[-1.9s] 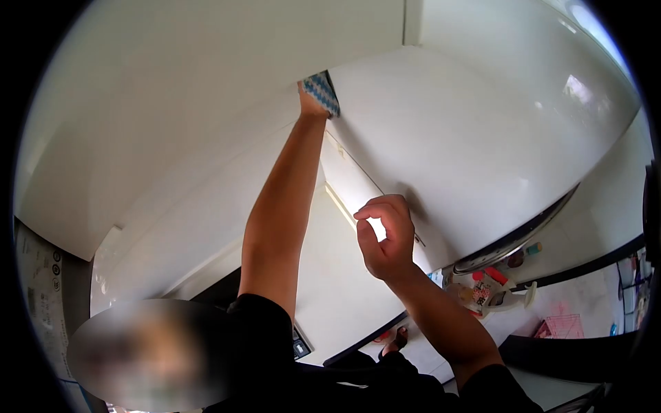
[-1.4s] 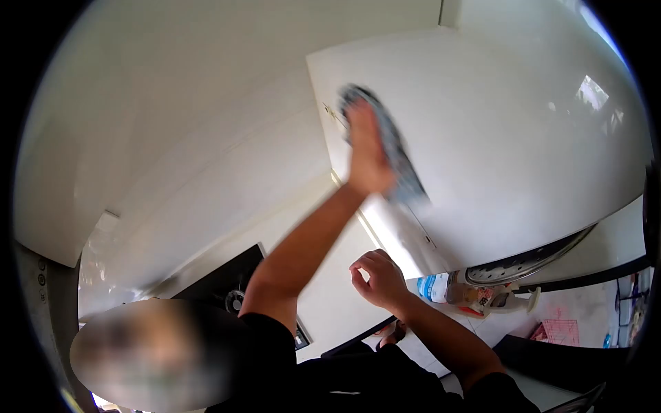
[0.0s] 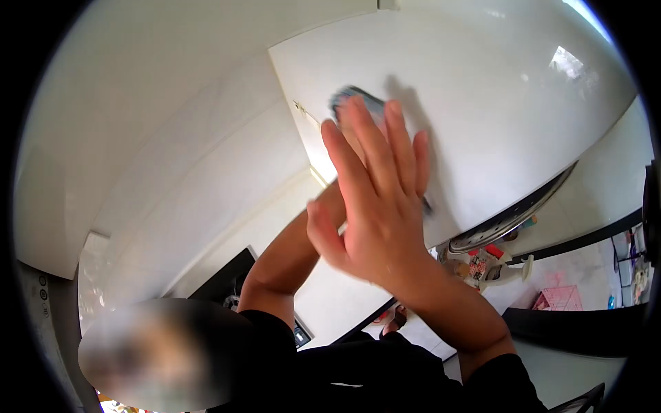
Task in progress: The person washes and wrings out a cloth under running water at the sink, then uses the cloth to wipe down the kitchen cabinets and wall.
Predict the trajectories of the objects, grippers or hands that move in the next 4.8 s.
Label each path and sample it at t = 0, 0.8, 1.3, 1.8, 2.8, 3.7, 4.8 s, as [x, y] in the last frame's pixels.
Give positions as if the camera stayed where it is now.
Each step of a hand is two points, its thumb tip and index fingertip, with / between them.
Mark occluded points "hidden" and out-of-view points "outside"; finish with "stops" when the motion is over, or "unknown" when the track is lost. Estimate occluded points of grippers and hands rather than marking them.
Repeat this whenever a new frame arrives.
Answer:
blue and white zigzag cloth: [359, 103] [357, 152] [390, 178] [417, 220] [409, 205] [406, 193] [407, 227]
left hand: [400, 165]/[391, 113] [365, 166]/[341, 131] [403, 192]/[391, 169] [434, 238]/[414, 203] [446, 243]/[406, 192] [441, 216]/[397, 165] [413, 244]/[413, 237]
right hand: [332, 201]/[334, 135] [366, 262]/[363, 248] [366, 254]/[360, 243] [361, 277]/[357, 266] [370, 289]/[367, 276] [352, 309]/[348, 296] [358, 309]/[357, 294]

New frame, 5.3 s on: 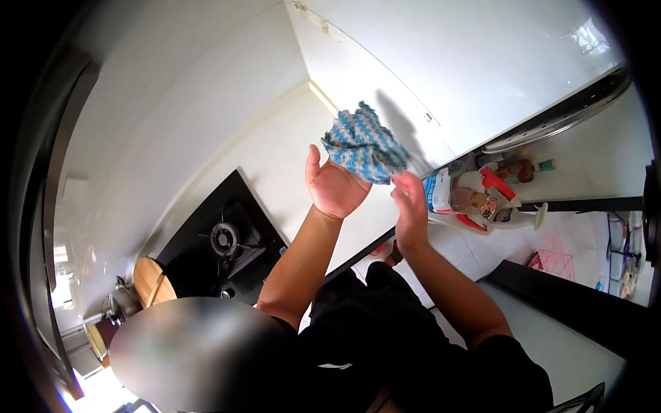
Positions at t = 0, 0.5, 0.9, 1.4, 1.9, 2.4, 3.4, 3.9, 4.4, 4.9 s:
blue and white zigzag cloth: [364, 145] [370, 181] [370, 137] [439, 123] [370, 89] [308, 8] [396, 136] [308, 26] [438, 153] [313, 47]
left hand: [314, 142]/[357, 123] [320, 189]/[319, 181] [357, 133]/[367, 115] [454, 167]/[451, 152] [411, 124]/[403, 109] [337, 25]/outside [401, 138]/[390, 110] [336, 27]/[310, 8] [448, 185]/[449, 174] [331, 51]/[317, 41]
right hand: [394, 188]/[393, 175] [369, 167]/[366, 162] [361, 176]/[357, 149] [419, 213]/[420, 205] [348, 151]/[346, 119] [307, 98]/[305, 59] [290, 151]/[288, 119] [305, 159]/[307, 123] [295, 198]/[292, 164] [346, 179]/[350, 150]

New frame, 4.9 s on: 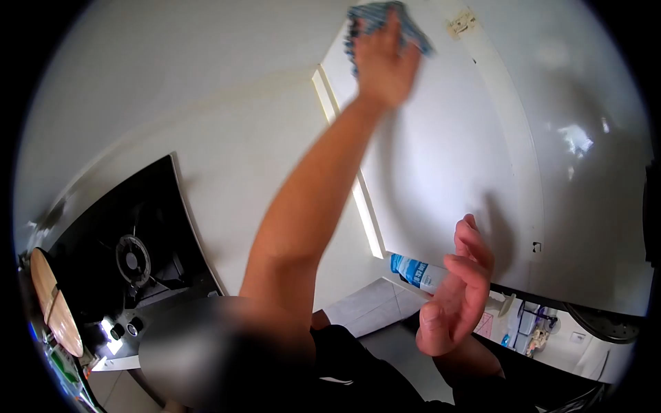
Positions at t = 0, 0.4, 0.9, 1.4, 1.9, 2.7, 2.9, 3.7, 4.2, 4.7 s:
blue and white zigzag cloth: [382, 29] [377, 166] [362, 151] [334, 83] [352, 211] [338, 207] [319, 141] [299, 94] [258, 117] [282, 73]
left hand: [409, 51]/[389, 26] [399, 196]/[380, 159] [385, 170]/[365, 143] [354, 86]/[345, 70] [312, 202]/[354, 185] [271, 228]/[266, 209] [243, 231]/[236, 210] [242, 229]/[230, 205] [238, 230]/[232, 210] [238, 228]/[229, 210]
right hand: [423, 304]/[444, 257] [407, 305]/[415, 266] [401, 287]/[402, 252] [405, 272]/[404, 240] [387, 267]/[382, 247] [314, 224]/[333, 203] [290, 158]/[313, 135] [269, 115]/[299, 93] [273, 120]/[272, 111] [267, 81]/[268, 83]

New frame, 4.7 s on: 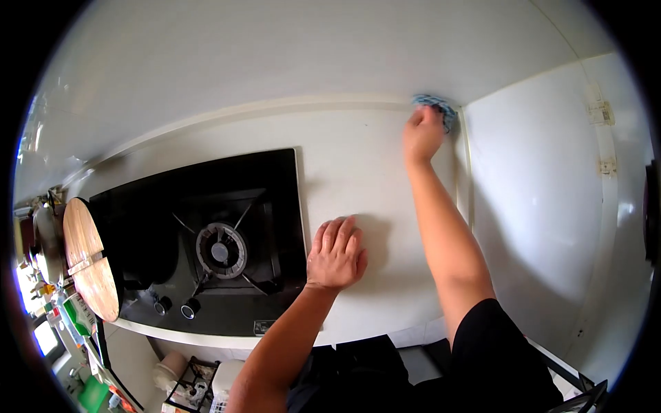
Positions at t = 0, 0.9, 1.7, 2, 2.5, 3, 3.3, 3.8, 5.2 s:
blue and white zigzag cloth: [436, 108] [468, 130] [318, 128] [409, 212] [412, 191] [387, 189] [468, 153] outside [279, 20]
right hand: [418, 110]/[418, 111] [467, 133]/[464, 131] [309, 160]/[311, 147] [389, 238]/[398, 217] [387, 219]/[401, 193] [381, 213]/[383, 196] [490, 156]/[484, 142] [353, 40]/outside [272, 69]/[248, 28]

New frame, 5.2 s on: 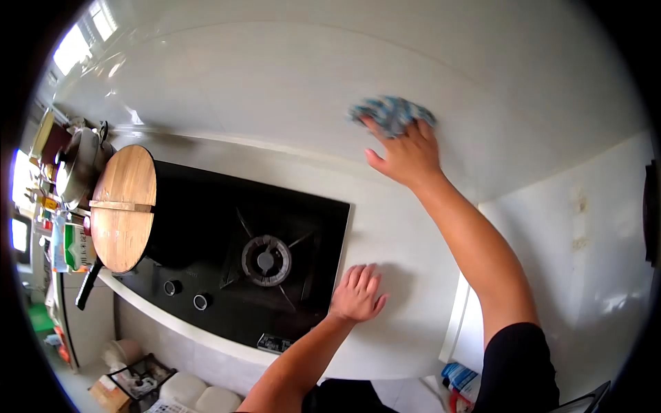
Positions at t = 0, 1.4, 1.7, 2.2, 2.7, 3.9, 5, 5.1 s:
blue and white zigzag cloth: [390, 114] outside [300, 30] outside outside [255, 52] [343, 147] [291, 138]
left hand: [385, 294]/[377, 275] [247, 39]/[202, 15] [217, 21]/[197, 11] [171, 59]/[174, 48] [213, 52]/[198, 43] [179, 123]/[181, 107] [220, 218]/[217, 186] [237, 204]/[235, 175]
right hand: [374, 143]/[371, 110] outside [303, 78]/[285, 34] [275, 42]/outside outside [260, 104]/[223, 81] [327, 173]/[311, 153] [283, 170]/[271, 148]

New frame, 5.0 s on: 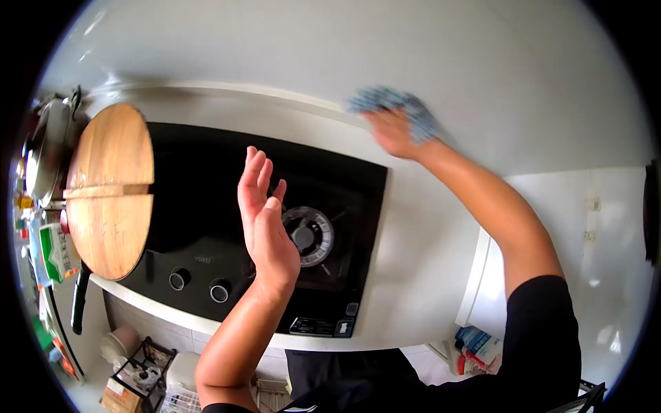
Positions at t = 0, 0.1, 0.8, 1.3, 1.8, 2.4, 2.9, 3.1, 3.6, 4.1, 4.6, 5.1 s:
blue and white zigzag cloth: [395, 107] [331, 89] [486, 183] [429, 162] [470, 248] [399, 199] [462, 255] [476, 224] [415, 317] [430, 330] [261, 335] [118, 332]
left hand: [273, 198]/[258, 150] [302, 178]/[286, 135] [407, 209]/[394, 174] [417, 233]/[412, 202] [423, 234]/[421, 210] [421, 227]/[418, 205] [424, 263]/[429, 251] [418, 262]/[428, 249] [400, 325]/[407, 316] [311, 355]/[318, 345] [218, 371]/[229, 365] [105, 338]/[96, 316]
right hand: [372, 134]/[356, 110] [319, 128]/[304, 100] [467, 187]/[478, 178] [415, 159]/[412, 148] [480, 253]/[480, 242] [395, 235]/[392, 220] [466, 270]/[466, 259] [469, 243]/[470, 231] [401, 334]/[405, 324] [416, 339]/[423, 332] [250, 348]/[249, 341] [122, 333]/[113, 319]

